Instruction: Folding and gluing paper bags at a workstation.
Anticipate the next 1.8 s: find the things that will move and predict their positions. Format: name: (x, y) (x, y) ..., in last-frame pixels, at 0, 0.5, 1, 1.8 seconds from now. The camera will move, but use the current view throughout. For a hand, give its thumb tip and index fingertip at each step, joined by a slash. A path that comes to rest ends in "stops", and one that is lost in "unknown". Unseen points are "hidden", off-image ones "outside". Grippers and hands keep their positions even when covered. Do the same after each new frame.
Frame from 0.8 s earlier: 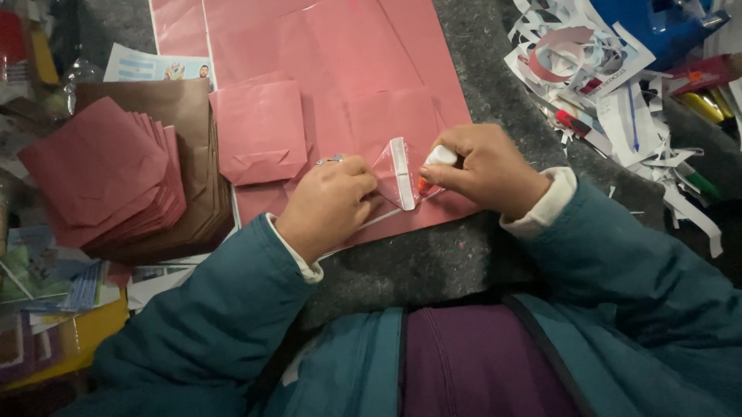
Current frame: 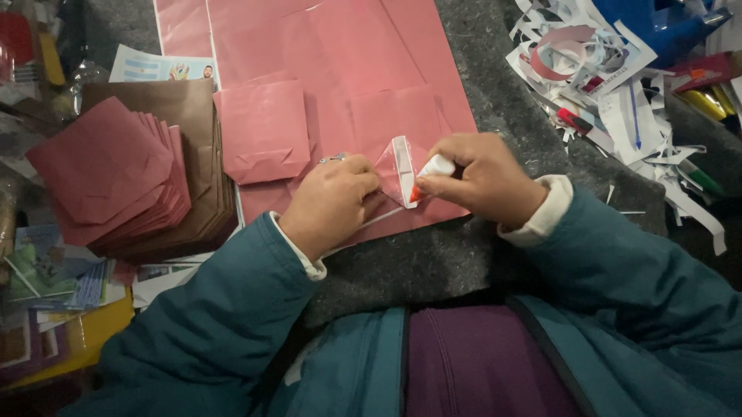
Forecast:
white glue bottle with orange tip: (431, 174) (429, 176) (492, 120) (505, 143)
left hand: (379, 199)/(372, 196) (382, 200)/(375, 196) (382, 203)/(375, 197) (376, 173)/(372, 168)
right hand: (421, 185)/(431, 180) (417, 187)/(434, 183) (496, 124)/(495, 118) (423, 171)/(426, 165)

